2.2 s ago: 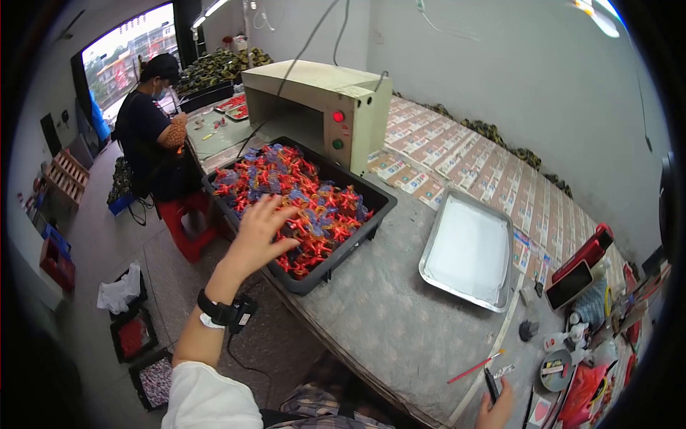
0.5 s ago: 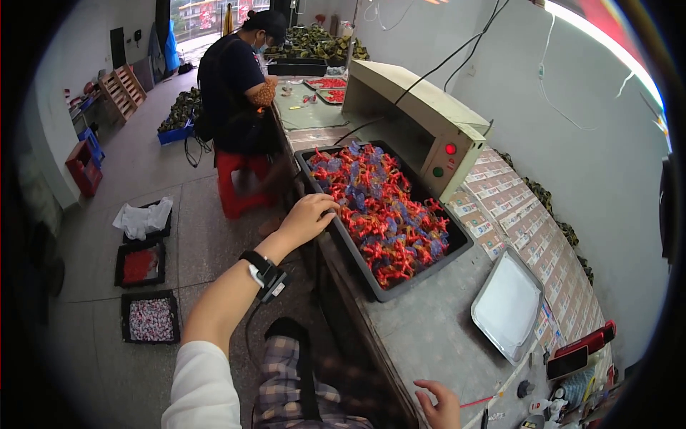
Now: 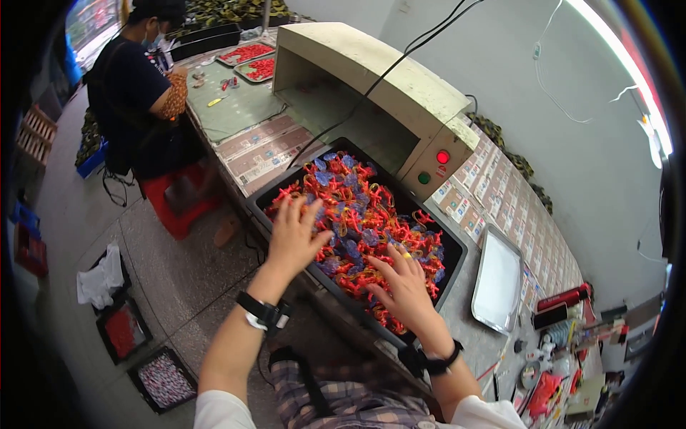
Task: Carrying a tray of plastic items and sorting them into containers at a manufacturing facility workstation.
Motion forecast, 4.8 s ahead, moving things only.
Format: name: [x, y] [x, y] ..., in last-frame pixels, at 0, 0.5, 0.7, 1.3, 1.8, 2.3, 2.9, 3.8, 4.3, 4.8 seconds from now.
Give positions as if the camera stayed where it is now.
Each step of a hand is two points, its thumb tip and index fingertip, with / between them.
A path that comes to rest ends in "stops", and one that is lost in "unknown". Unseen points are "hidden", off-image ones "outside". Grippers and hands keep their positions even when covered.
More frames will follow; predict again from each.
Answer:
black tray of red and blue plastic figures: [356, 238] [356, 238] [356, 238] [356, 238] [356, 238] [360, 241] [353, 299] [244, 340] [248, 361] outside
left hand: [329, 234]/[317, 201] [323, 256]/[327, 219] [319, 257]/[326, 226] [365, 305]/[378, 289] [274, 206]/[269, 186] [299, 176]/[282, 167] [267, 252]/[259, 256] [207, 423]/[215, 427] outside unknown
right hand: [373, 288]/[376, 265] [360, 248]/[363, 223] [359, 239]/[363, 224] [344, 196]/[341, 178] [420, 224]/[410, 210] [440, 284]/[442, 287] [475, 291]/[475, 290] [308, 225]/[319, 215] [258, 237]/[270, 227] [164, 308]/[179, 293]

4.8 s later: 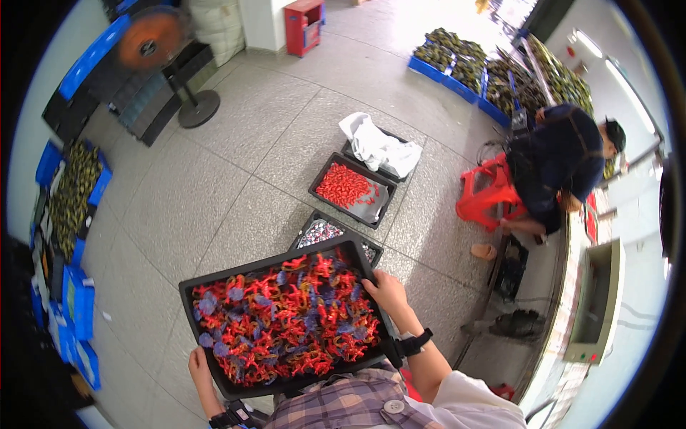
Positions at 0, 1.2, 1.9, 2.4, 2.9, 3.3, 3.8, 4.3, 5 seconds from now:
black tray of red and blue plastic figures: [287, 317] [259, 305] [267, 298] [298, 299] [291, 300] stops
left hand: [200, 348]/[205, 351] [173, 326]/[182, 328] [202, 291]/[204, 288] [254, 281]/[253, 277] [244, 282]/[243, 277] [218, 319]/[219, 315] [106, 377]/[107, 373] unknown
right hand: [364, 281]/[375, 280] [326, 276]/[338, 273] [332, 307]/[345, 308] [345, 324]/[353, 326] [343, 331]/[353, 333] [313, 352]/[325, 346] [249, 294]/[252, 289] unknown

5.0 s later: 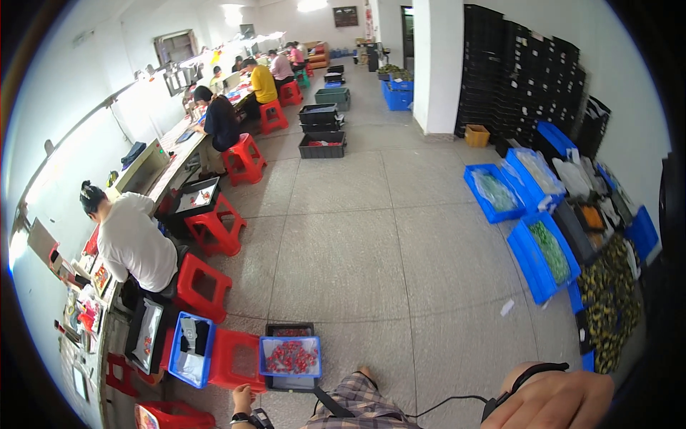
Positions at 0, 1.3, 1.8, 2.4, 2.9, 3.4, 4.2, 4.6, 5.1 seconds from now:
empty black plastic tray: hidden [513, 144] [513, 144] [513, 144] [513, 144] [513, 144] [515, 145] [513, 134] [500, 128]
left hand: [248, 387]/[250, 385] [364, 157]/[363, 161] [371, 109]/[371, 112] [402, 95]/[402, 98] [463, 104]/[463, 106] [496, 133]/[495, 136] [507, 142]/[506, 143] [503, 127]/[502, 127] [490, 119]/[488, 120]

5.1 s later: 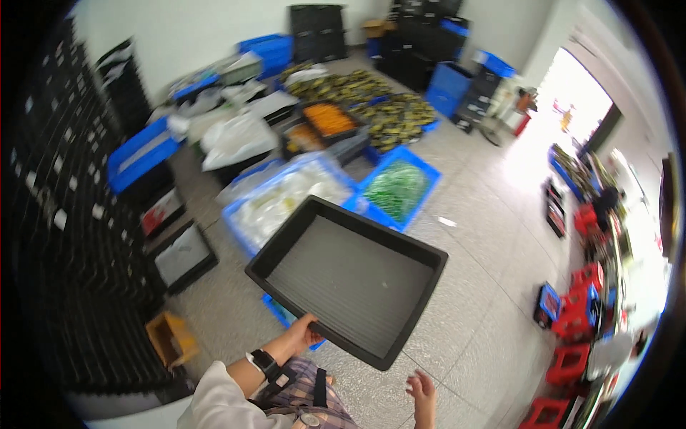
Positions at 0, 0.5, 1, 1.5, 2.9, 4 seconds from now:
empty black plastic tray: [348, 281] [522, 325] [568, 293] [587, 238] [622, 236] [625, 251]
left hand: [315, 316]/[322, 322] [488, 334]/[485, 335] [550, 290]/[545, 295] [574, 238]/[573, 241] [614, 232]/[613, 234] [619, 249]/[617, 250]
right hand: [414, 379]/[417, 372] [502, 386]/[499, 383] [555, 334]/[550, 337] [583, 268]/[580, 272] [617, 245]/[616, 251] [617, 259]/[616, 263]

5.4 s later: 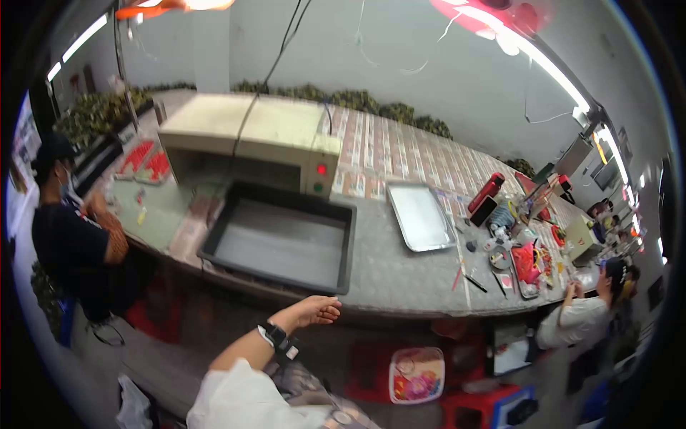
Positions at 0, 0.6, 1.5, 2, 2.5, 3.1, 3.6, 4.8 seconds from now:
empty black plastic tray: [282, 240] [269, 248] [278, 245] stops
black power cord with plug: [242, 127] [242, 127] [242, 127] [242, 127] [242, 127] [242, 127] [242, 127] [294, 101]
left hand: [336, 318]/[338, 325] [202, 253]/[195, 248] [187, 272]/[188, 267] [201, 247]/[204, 241] [163, 290]/[167, 282] [190, 320]/[194, 313] [215, 271]/[217, 263] [116, 226]/[118, 223]
right hand: outside [393, 380]/[393, 381] [359, 260]/[353, 246] [268, 40]/[282, 32] [175, 86]/[190, 77] [205, 87]/[218, 83] outside outside

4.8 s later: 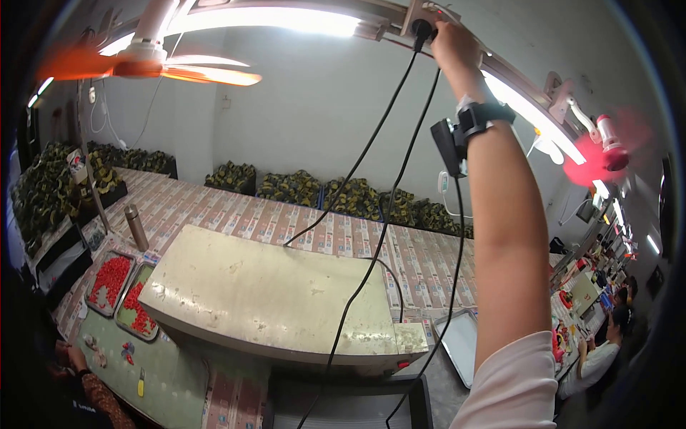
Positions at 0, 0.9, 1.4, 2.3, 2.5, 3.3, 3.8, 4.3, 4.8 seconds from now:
black power cord with plug: [375, 257] [362, 301] [342, 408] hidden outside outside [299, 372] [311, 376] [309, 352]
left hand: [117, 379]/[118, 376] outside outside outside outside [241, 423]/[244, 426] [298, 381]/[296, 376] [306, 384]/[303, 377] [298, 362]/[293, 354]
right hand: [443, 33]/[440, 23] [510, 18]/outside unknown

